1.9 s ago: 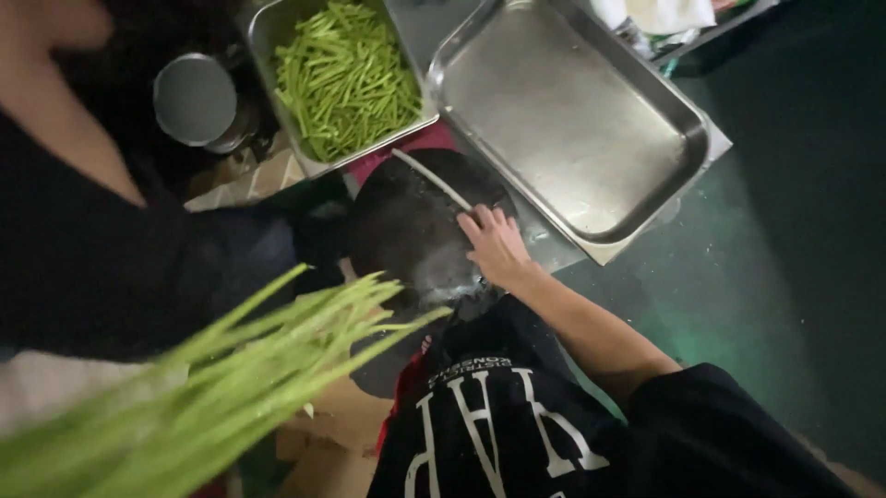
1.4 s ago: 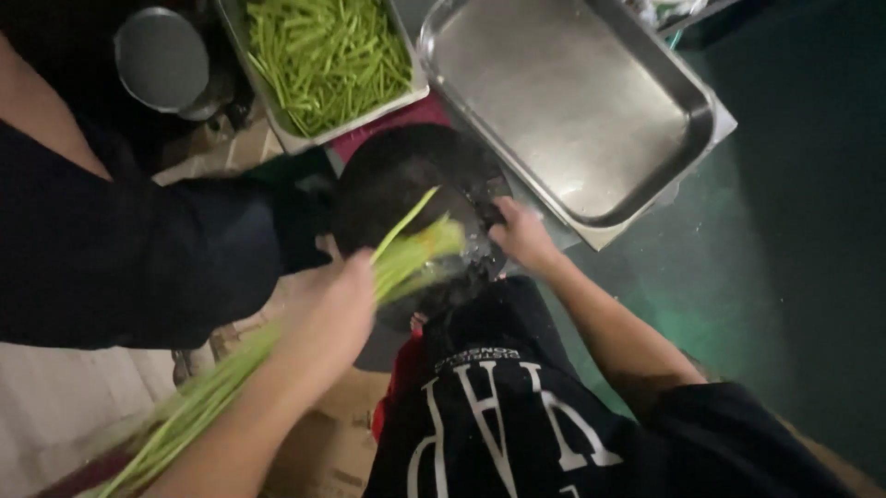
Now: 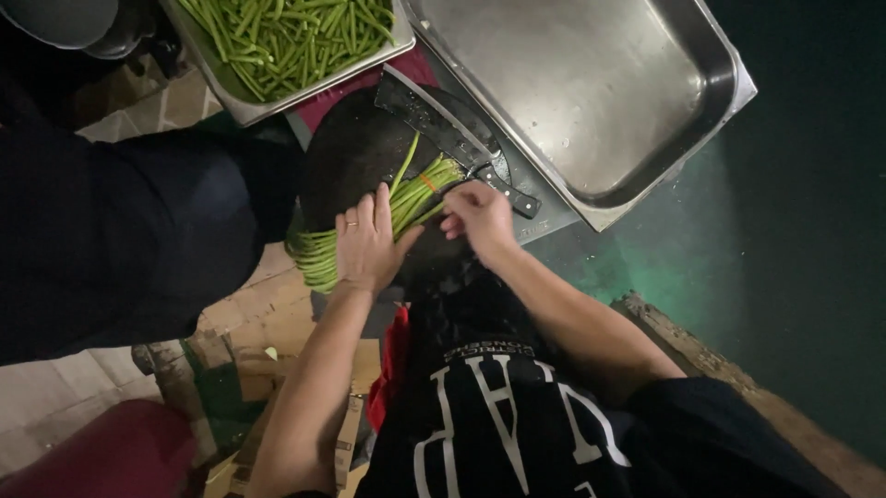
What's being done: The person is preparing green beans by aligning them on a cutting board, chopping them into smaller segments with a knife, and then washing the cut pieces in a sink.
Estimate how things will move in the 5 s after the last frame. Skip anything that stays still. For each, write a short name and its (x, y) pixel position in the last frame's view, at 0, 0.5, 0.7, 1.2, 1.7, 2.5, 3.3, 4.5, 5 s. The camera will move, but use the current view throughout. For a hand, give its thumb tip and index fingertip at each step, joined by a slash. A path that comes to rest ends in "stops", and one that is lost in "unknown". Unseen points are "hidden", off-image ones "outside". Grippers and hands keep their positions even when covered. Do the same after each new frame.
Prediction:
black cleaver knife: (446, 133) (446, 133) (448, 129) (463, 143) (478, 136) (465, 164) (468, 207) (455, 197) (480, 192)
bundle of long green beans: (367, 224) (372, 224) (374, 226) (378, 229) (377, 230) (380, 227) (390, 228) (387, 220) (383, 225)
left hand: (424, 232)/(383, 183) (417, 224)/(392, 185) (411, 221)/(395, 190) (400, 235)/(382, 204) (404, 235)/(383, 198) (409, 228)/(393, 188) (413, 228)/(400, 197) (410, 221)/(399, 196) (411, 228)/(396, 220)
right hand: (450, 200)/(450, 200) (461, 182)/(474, 165) (483, 171)/(486, 155) (503, 195)/(493, 152) (534, 192)/(521, 163) (510, 225)/(503, 195) (493, 250)/(502, 245) (491, 248)/(499, 244) (510, 238)/(517, 235)

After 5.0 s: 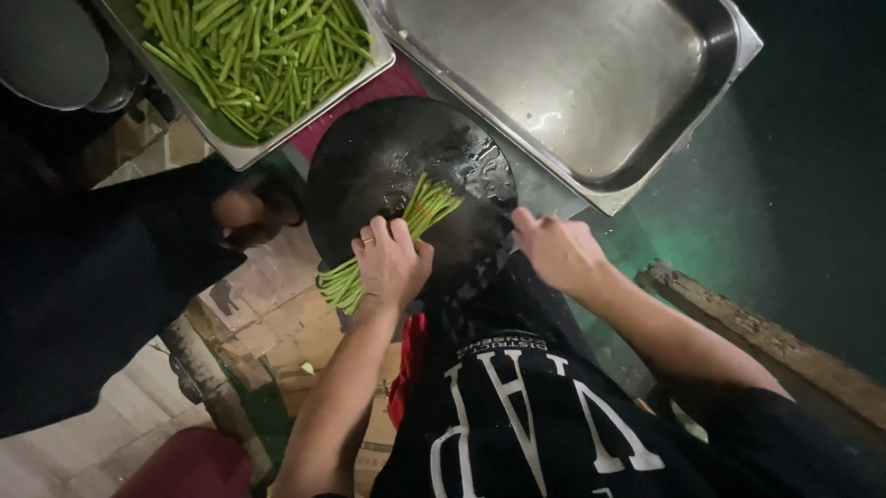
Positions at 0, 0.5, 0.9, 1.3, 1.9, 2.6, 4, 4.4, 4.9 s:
black cleaver knife: (478, 202) (462, 223) (477, 195) (426, 152) (426, 152) (426, 152) (478, 207) (463, 226) (438, 200)
left hand: (415, 245)/(400, 239) (417, 245)/(400, 240) (417, 243)/(400, 230) (418, 245)/(398, 228) stops
right hand: (516, 240)/(523, 236) (495, 257)/(504, 250) (499, 234)/(513, 224) (454, 206)/(455, 200) (425, 216)/(435, 206) (446, 196)/(451, 183) (509, 263)/(524, 254) (501, 269)/(513, 261) (464, 234)/(468, 226)

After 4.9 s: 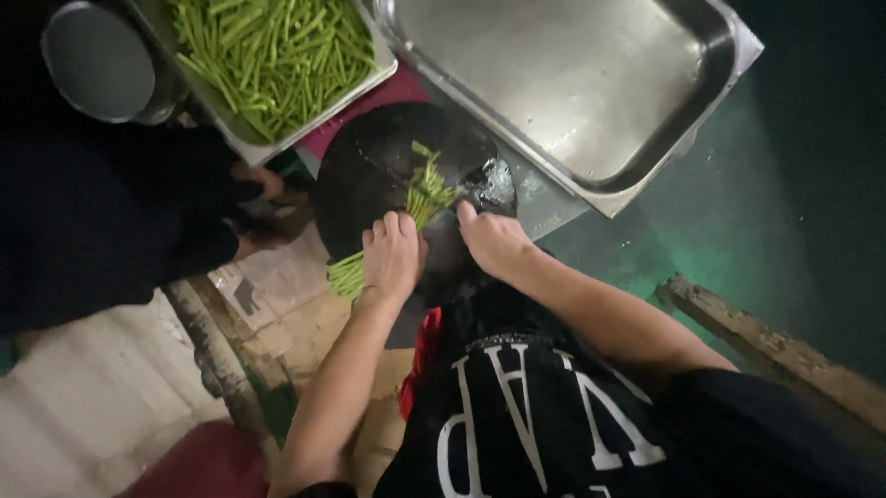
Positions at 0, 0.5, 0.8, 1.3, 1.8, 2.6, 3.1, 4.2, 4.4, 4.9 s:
black cleaver knife: (440, 198) (447, 200) (507, 82) (499, 85) stops
bundle of long green beans: (388, 242) (374, 260) (376, 262) (360, 286) (359, 394) outside outside outside outside outside
trimmed bean ends: (429, 169) (433, 178) (433, 178) (428, 190) (443, 205) (467, 231) (459, 224) (340, 355) (312, 386) outside
left hand: (420, 239)/(400, 218) (402, 248)/(379, 236) (397, 252)/(376, 241) (369, 278)/(347, 273) (346, 375)/(331, 347) (300, 472)/(285, 465) outside outside outside outside
right hand: (465, 232)/(470, 224) (491, 234)/(491, 231) (542, 154)/(551, 125) (437, 213)/(408, 163) (421, 212)/(428, 203) (450, 210)/(453, 217) (447, 223)/(456, 226) (387, 259)/(393, 260) (277, 375)/(298, 378) outside

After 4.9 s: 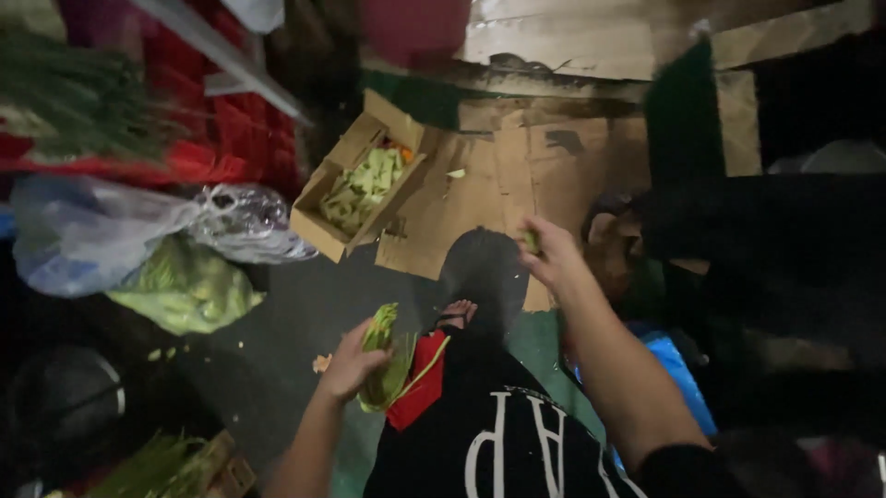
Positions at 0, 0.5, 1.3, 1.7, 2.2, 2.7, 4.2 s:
bundle of long green beans: (382, 371) (380, 363) outside outside outside (763, 491) (721, 468)
left hand: (387, 361)/(392, 337) (388, 355)/(392, 326) outside outside outside (795, 467)/(807, 470) (649, 397)/(648, 400)
right hand: (526, 220)/(523, 230) (448, 216)/(448, 206) outside outside outside outside outside

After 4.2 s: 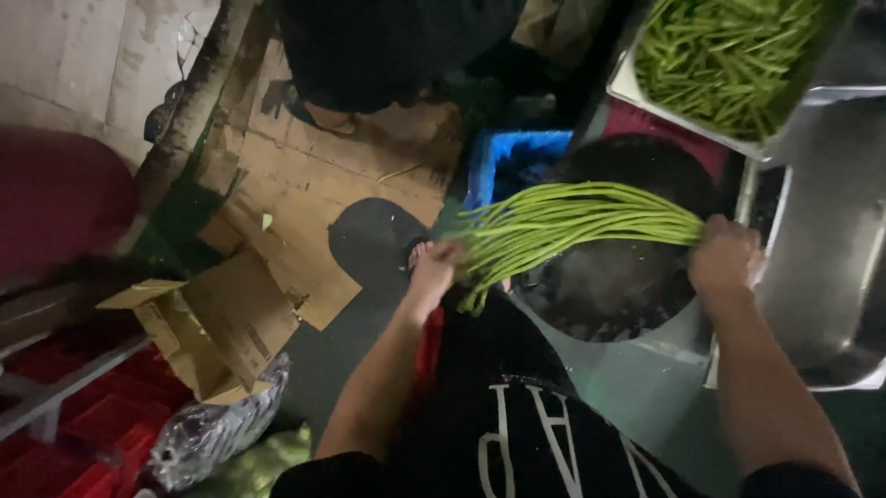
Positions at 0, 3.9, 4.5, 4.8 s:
bundle of long green beans: (574, 216) (568, 176) (562, 179) (574, 175)
single long green bean: (403, 172) (644, 95) (601, 214) (627, 213)
left hand: (456, 254)/(462, 253) (506, 184)/(538, 170) (514, 154)/(518, 139) (627, 224)/(661, 207)
right hand: (713, 247)/(717, 241) (642, 212)/(651, 201) (651, 205)/(653, 206) (638, 208)/(651, 206)

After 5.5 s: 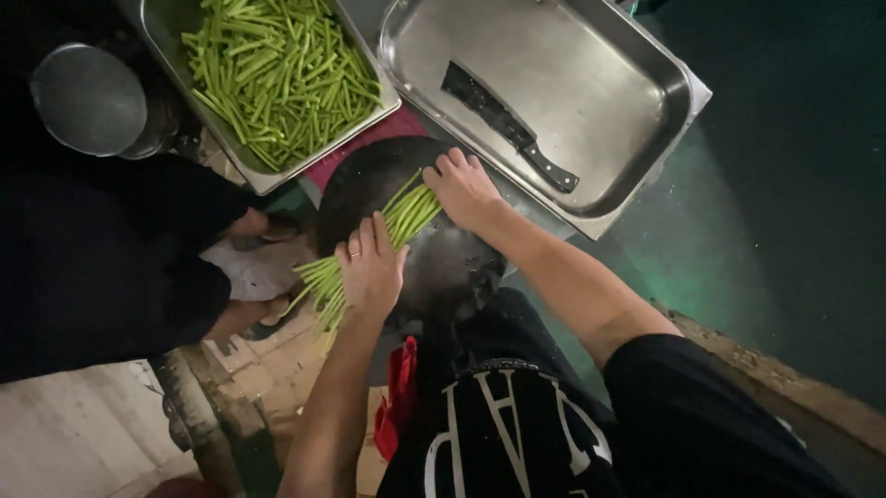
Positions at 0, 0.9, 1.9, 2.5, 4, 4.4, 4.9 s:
black cleaver knife: (505, 122) (505, 122) (505, 122) (505, 122) (504, 122) (495, 200) (484, 227)
left hand: (407, 249)/(377, 216) (410, 253)/(385, 224) (403, 247)/(394, 221) (402, 243)/(397, 217) (406, 244)/(393, 218) stops
right hand: (434, 187)/(437, 182) (474, 184)/(463, 164) (452, 157)/(459, 157) (444, 162)/(431, 163) (542, 173)/(542, 143) (537, 240)/(536, 212) (494, 265)/(509, 253)

